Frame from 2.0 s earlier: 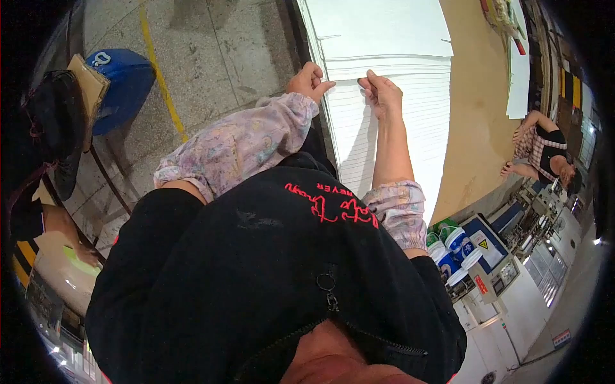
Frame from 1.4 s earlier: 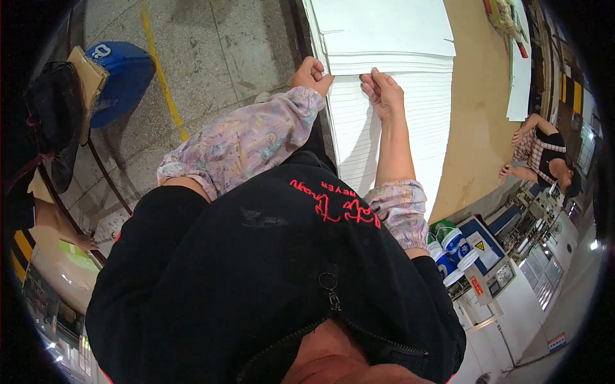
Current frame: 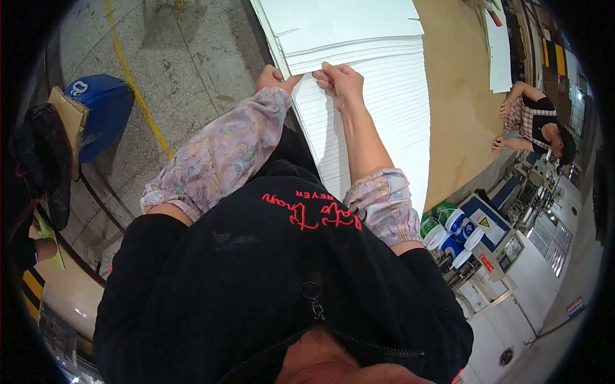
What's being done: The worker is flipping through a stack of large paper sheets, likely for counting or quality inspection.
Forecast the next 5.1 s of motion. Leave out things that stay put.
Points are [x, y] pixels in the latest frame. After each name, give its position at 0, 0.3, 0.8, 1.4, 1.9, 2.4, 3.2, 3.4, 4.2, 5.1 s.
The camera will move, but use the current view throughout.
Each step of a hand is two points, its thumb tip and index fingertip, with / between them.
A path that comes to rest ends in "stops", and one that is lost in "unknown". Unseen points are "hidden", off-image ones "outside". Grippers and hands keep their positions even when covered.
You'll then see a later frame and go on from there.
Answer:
stack of white die-cut paper sheets: [341, 23] [341, 22] [343, 19] [340, 18] [339, 18] [343, 17] outside outside outside [336, 0]
left hand: [302, 78]/[279, 82] [301, 77]/[279, 81] [304, 76]/[282, 79] [300, 75]/[279, 80] [296, 73]/[278, 79] [299, 78]/[284, 81] [289, 68]/[273, 73] [291, 67]/[274, 71] [298, 65]/[281, 74] [299, 68]/[281, 77]
right hand: [325, 65]/[326, 70] [324, 64]/[325, 69] [327, 62]/[328, 66] [324, 61]/[325, 67] [321, 61]/[322, 67] [330, 65]/[326, 66] [322, 65]/[314, 66] [326, 64]/[317, 65] [324, 65]/[316, 66] [313, 59]/[315, 64]

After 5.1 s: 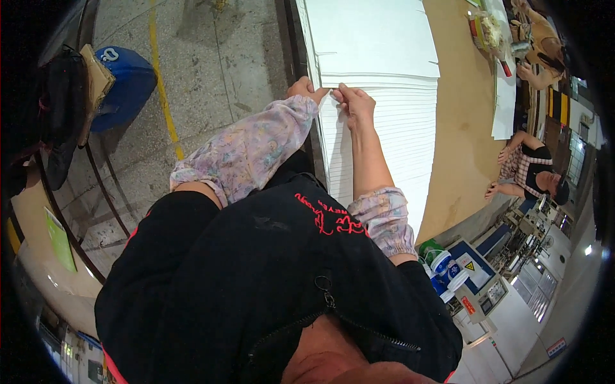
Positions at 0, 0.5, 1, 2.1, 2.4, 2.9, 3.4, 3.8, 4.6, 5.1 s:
stack of white die-cut paper sheets: [371, 36] [370, 38] [357, 14] [368, 20] [368, 31] [370, 33] [369, 3] outside outside [366, 13]
left hand: [326, 91]/[308, 96] [326, 92]/[306, 95] [312, 83]/[305, 84] [328, 81]/[322, 83] [324, 84]/[307, 91] [327, 84]/[307, 93] [323, 83]/[309, 82] [322, 83]/[304, 86] [317, 81]/[302, 80] [316, 78]/[298, 86]
right hand: [340, 85]/[342, 90] [339, 83]/[339, 88] [327, 85]/[328, 90] [339, 80]/[336, 87] [339, 86]/[336, 89] [353, 82]/[348, 82] [343, 74]/[341, 82] [344, 81]/[343, 82] [354, 89]/[350, 85] [356, 78]/[355, 80]

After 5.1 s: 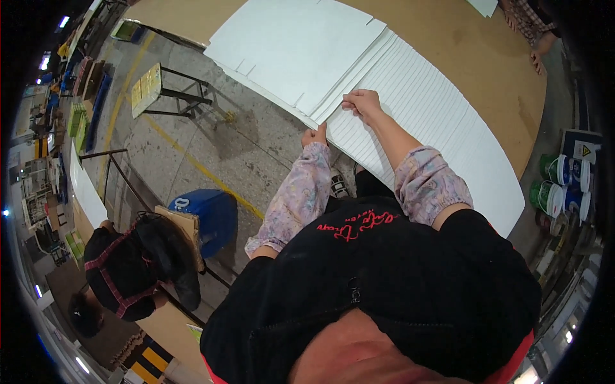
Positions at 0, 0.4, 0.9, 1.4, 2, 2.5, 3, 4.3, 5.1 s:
stack of white die-cut paper sheets: [298, 50] [302, 60] [305, 63] [302, 63] [300, 56] [303, 60] stops
right hand: [344, 96]/[346, 98] [345, 97]/[347, 98] [345, 96]/[346, 98] [340, 106]/[339, 111] [330, 101]/[333, 103] [331, 98]/[333, 102] [331, 99]/[333, 102] [330, 107]/[331, 112] [324, 103]/[327, 106]

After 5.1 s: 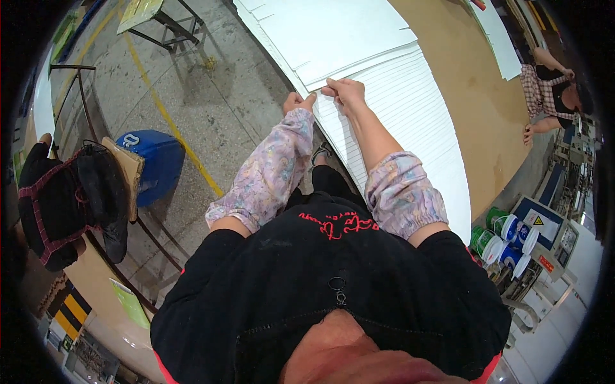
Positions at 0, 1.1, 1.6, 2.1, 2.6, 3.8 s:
stack of white die-cut paper sheets: [329, 35] [327, 23] [332, 24] [336, 29] [341, 36] [342, 37]
right hand: [327, 81]/[329, 85] [331, 80]/[328, 84] [415, 64]/[415, 62] [419, 58]/[418, 60] [419, 56]/[423, 58] [414, 49]/[425, 45]

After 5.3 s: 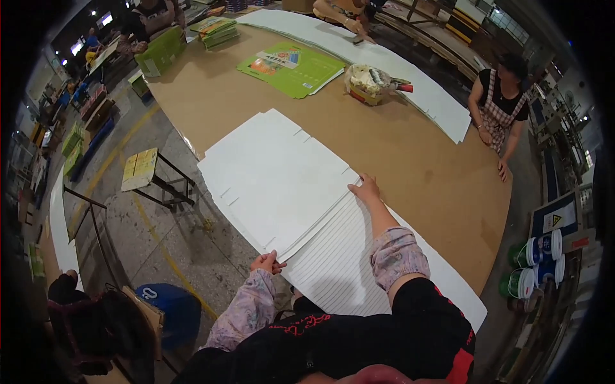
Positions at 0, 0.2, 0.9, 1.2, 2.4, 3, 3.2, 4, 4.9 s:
stack of white die-cut paper sheets: [277, 178] [275, 178] [276, 179] [276, 179] [290, 202] [293, 204] [292, 202] [281, 196] [284, 196]
left hand: [274, 251]/[273, 256] [275, 253]/[274, 257] [276, 253]/[275, 257] [277, 256]/[276, 260] [286, 262]/[281, 251] [286, 262]/[276, 248] [286, 260]/[275, 247] [282, 254]/[278, 250] [284, 254]/[279, 249]
right hand: [349, 188]/[361, 175] [348, 188]/[359, 175] [351, 180]/[354, 174] [351, 184]/[355, 184] [317, 235]/[316, 240] [308, 238]/[308, 241] [306, 241]/[306, 245] [295, 242]/[296, 246] [294, 238]/[295, 243]

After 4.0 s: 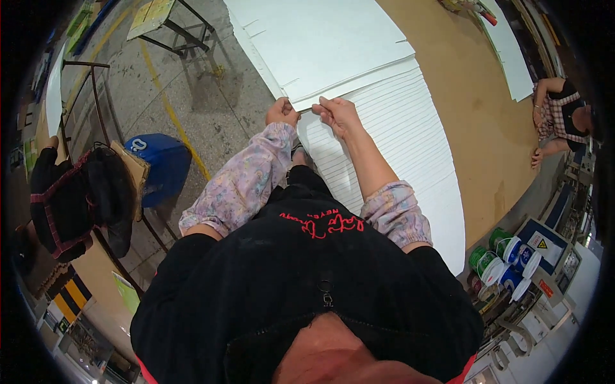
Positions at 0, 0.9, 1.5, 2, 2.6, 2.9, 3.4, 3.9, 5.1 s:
stack of white die-cut paper sheets: [319, 43] [324, 45] [321, 40] [317, 22] [318, 21] [314, 21] stops
left hand: [299, 108]/[295, 104] [302, 109]/[297, 103] [301, 109]/[297, 105] [298, 109]/[292, 101] [298, 108]/[285, 95] stops

